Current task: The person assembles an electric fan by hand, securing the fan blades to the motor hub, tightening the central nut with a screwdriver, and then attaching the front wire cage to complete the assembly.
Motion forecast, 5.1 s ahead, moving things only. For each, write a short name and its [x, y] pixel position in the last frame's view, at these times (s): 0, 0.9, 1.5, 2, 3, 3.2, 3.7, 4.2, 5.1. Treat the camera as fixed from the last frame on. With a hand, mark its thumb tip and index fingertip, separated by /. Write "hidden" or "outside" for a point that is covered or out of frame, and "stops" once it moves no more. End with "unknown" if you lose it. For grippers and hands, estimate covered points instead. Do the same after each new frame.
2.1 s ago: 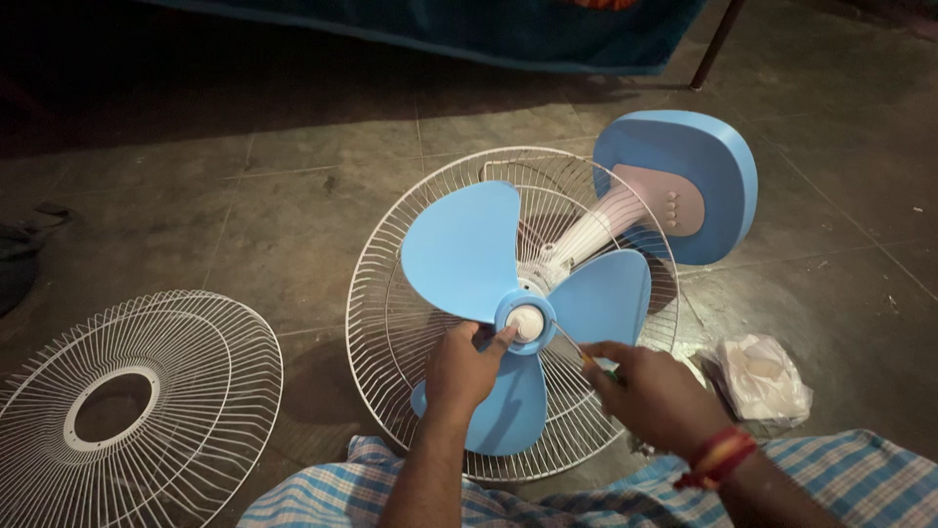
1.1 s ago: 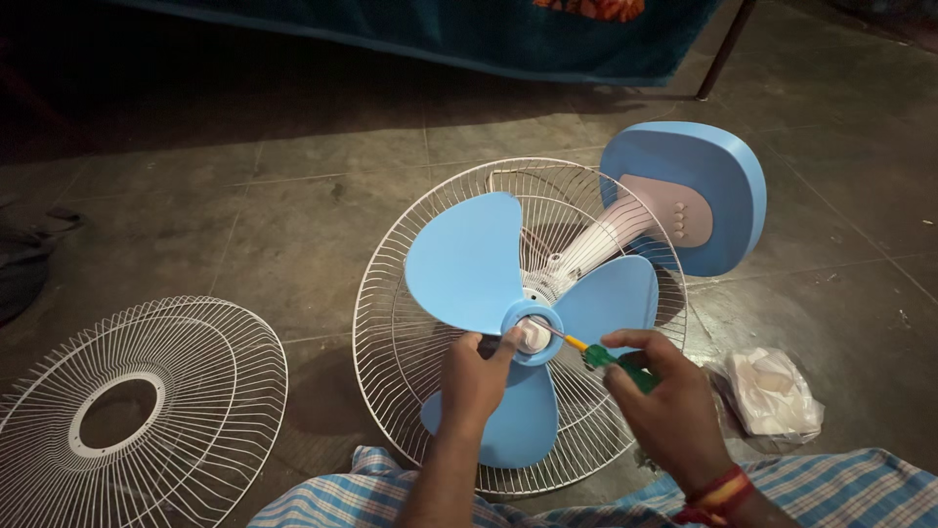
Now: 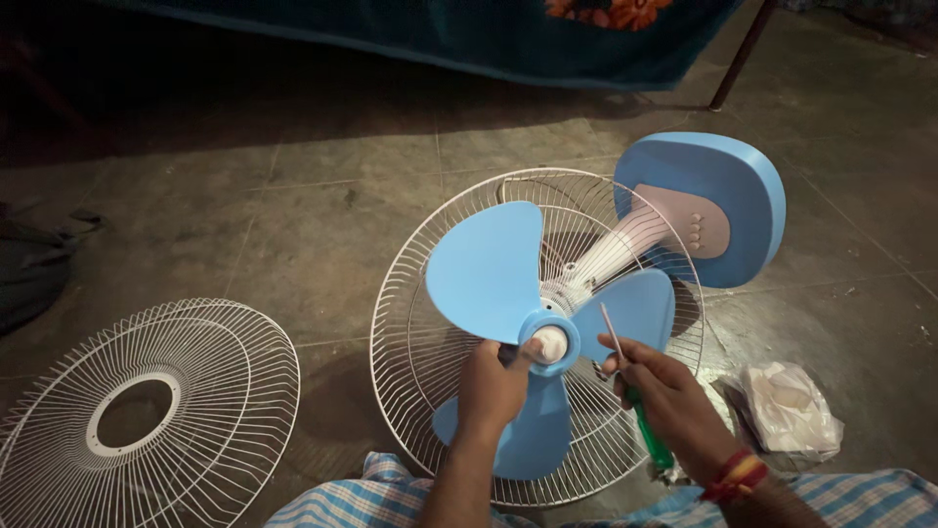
green-handled screwdriver: [633, 390] [624, 287] [630, 280] [605, 303] [583, 316] [567, 307] [591, 290] [579, 311] [576, 309]
left hand: [539, 344]/[518, 343] [527, 353]/[504, 335] [533, 352]/[505, 332] [528, 353]/[502, 338] [531, 363]/[501, 355] [529, 352]/[501, 339] [533, 357]/[509, 351] [528, 369]/[487, 377] [571, 316]/[572, 288]
right hand: [623, 360]/[598, 340] [620, 286]/[602, 279] [629, 314]/[611, 282] [629, 320]/[623, 308] [583, 327]/[587, 296] [560, 319]/[566, 296] [593, 265]/[599, 274] [571, 328]/[563, 300] [575, 325]/[570, 291]

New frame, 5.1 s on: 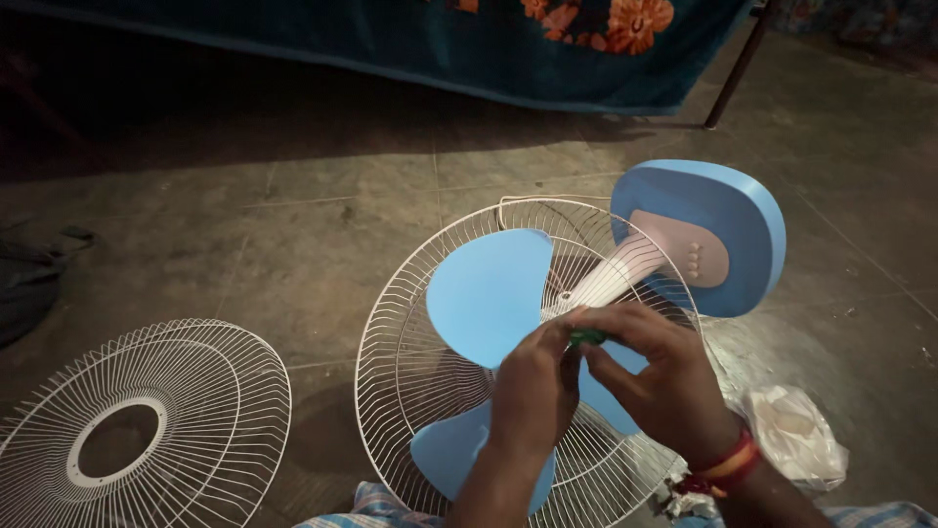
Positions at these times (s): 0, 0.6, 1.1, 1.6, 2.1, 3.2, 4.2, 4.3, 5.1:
green-handled screwdriver: [582, 337] [573, 338] [563, 339] [574, 347] [583, 340] [557, 344] [572, 350] stops
left hand: [577, 345]/[577, 315] [586, 341]/[575, 316] [579, 335]/[548, 340] [583, 344]/[572, 321] [590, 356]/[575, 316] [579, 350]/[561, 332] [585, 362]/[571, 316] [591, 370]/[579, 312] [577, 355]/[583, 313]
right hand: [582, 355]/[576, 319] [581, 355]/[582, 327] [557, 367]/[580, 331] [587, 357]/[571, 332] [584, 358]/[597, 331] [571, 373]/[572, 340] [566, 368]/[578, 345] [574, 367]/[582, 341] [583, 364]/[585, 343]

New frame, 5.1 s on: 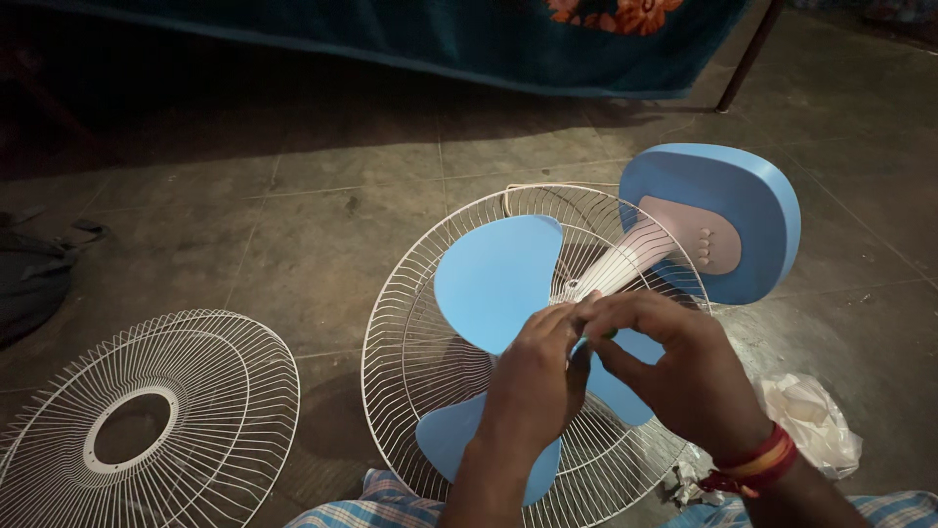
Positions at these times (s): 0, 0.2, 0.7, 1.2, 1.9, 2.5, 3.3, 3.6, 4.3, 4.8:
green-handled screwdriver: [586, 337] [580, 334] [593, 333] [587, 332] [587, 337] [585, 335] [577, 333] [575, 337] [598, 324] [843, 355]
left hand: [587, 343]/[593, 301] [578, 337]/[579, 313] [599, 350]/[591, 292] [600, 342]/[579, 317] [599, 344]/[574, 324] [594, 345]/[579, 324] [585, 347]/[564, 333] [595, 358]/[577, 316] [608, 355]/[577, 328] [555, 310]/[532, 321]
right hand: [593, 352]/[595, 330] [587, 360]/[591, 332] [595, 354]/[594, 327] [591, 351]/[605, 326] [579, 368]/[585, 326] [590, 361]/[591, 332] [577, 362]/[591, 328] [592, 355]/[600, 338] [609, 343]/[614, 307] [829, 287]/[828, 275]

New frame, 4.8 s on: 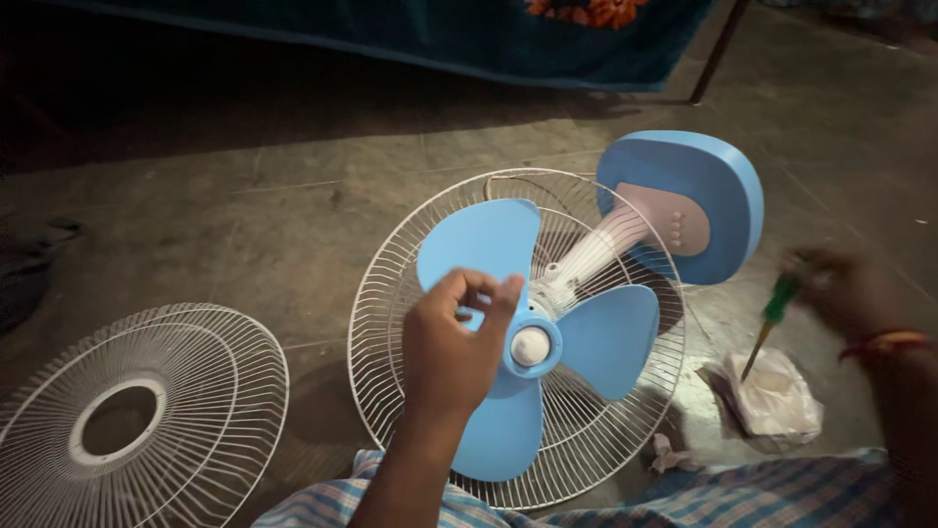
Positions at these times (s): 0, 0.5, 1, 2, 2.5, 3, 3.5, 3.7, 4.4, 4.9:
green-handled screwdriver: [771, 320] [681, 387] stops
blue three-blade fan propeller: [531, 343] [531, 343] [511, 348] [511, 344] [519, 346] [521, 342] [519, 345] [520, 346] [520, 340] [516, 339]
white central cap nut: [531, 346] [531, 346] [531, 346] [512, 351] [518, 351] [522, 346] [519, 351] [518, 354] [522, 346] [512, 349]
left hand: [514, 290]/[494, 301] [486, 348]/[445, 337] [510, 357]/[463, 356] [501, 352]/[488, 359] [504, 351]/[492, 359] [496, 345]/[484, 343] [500, 343]/[485, 349] [500, 344]/[483, 350] [500, 340]/[487, 358] [494, 337]/[482, 357]
right hand: [774, 266]/[774, 254] [685, 335]/[689, 326] [675, 455]/[687, 449] [506, 362]/[529, 350] [537, 372]/[512, 358] [516, 360]/[535, 340] [516, 368]/[519, 346] [534, 372]/[514, 356] [509, 356]/[531, 344] [516, 372]/[513, 362]

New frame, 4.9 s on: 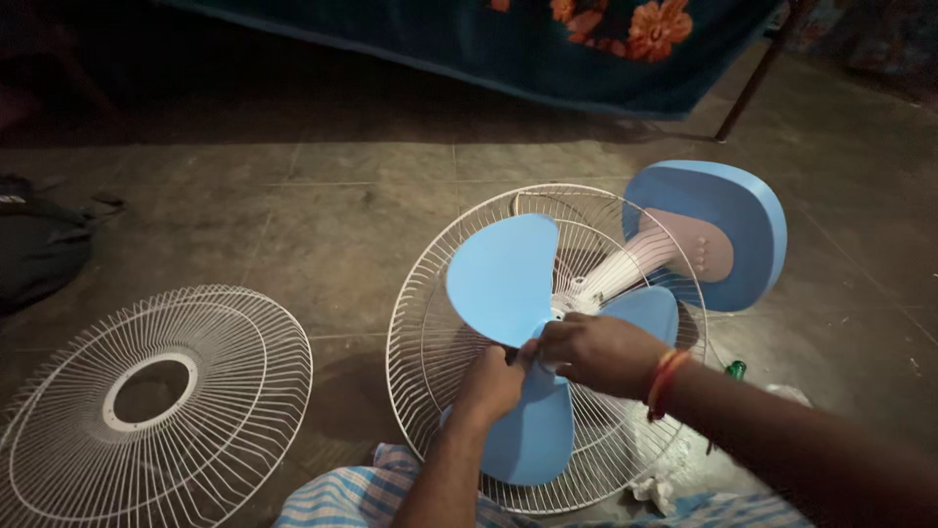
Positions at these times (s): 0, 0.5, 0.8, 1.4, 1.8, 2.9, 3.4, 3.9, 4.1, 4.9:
left hand: [533, 343]/[516, 362] [535, 346]/[515, 356] [535, 350]/[514, 349] [537, 347]/[528, 352] [536, 344]/[528, 349] [538, 340]/[525, 334] [539, 339]/[524, 339] [539, 338]/[522, 343] [535, 337]/[523, 339] [541, 334]/[529, 337]
right hand: [554, 378]/[551, 368] [543, 360]/[568, 356] [557, 381]/[560, 363] [556, 360]/[576, 364] [548, 356]/[565, 352] [551, 374]/[565, 358] [557, 361]/[568, 347] [551, 372]/[564, 355] [556, 374]/[553, 361] [552, 368]/[572, 351]

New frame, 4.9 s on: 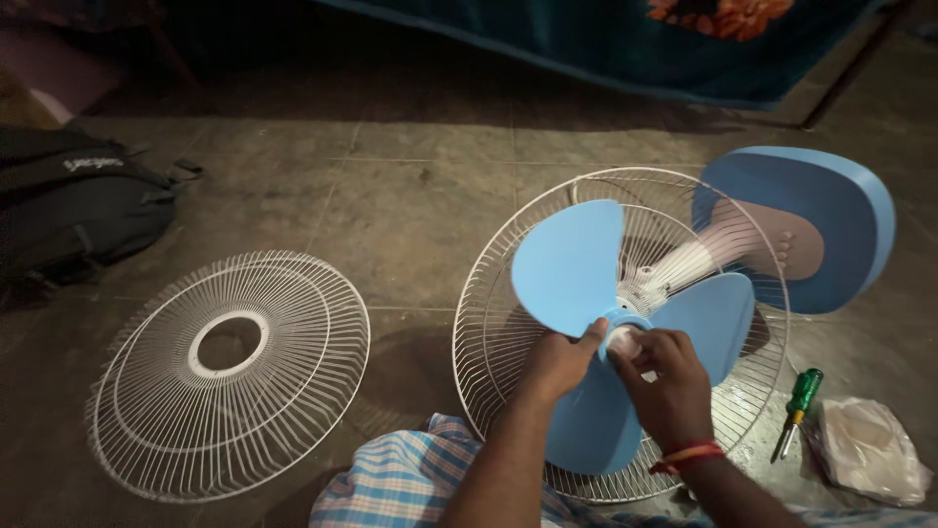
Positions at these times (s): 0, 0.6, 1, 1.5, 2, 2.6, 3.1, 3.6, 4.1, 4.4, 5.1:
left hand: [604, 319]/[587, 322] [598, 319]/[582, 320] [615, 343]/[587, 326] [605, 328]/[587, 323] stops
right hand: [612, 354]/[634, 339] [618, 361]/[619, 338] [664, 377]/[673, 369] [614, 343]/[639, 339] [622, 366]/[634, 350] [632, 341]/[648, 325] [615, 344]/[631, 336] [635, 358]/[614, 339] [621, 355]/[644, 333] [614, 339]/[642, 337] [616, 348]/[632, 346]

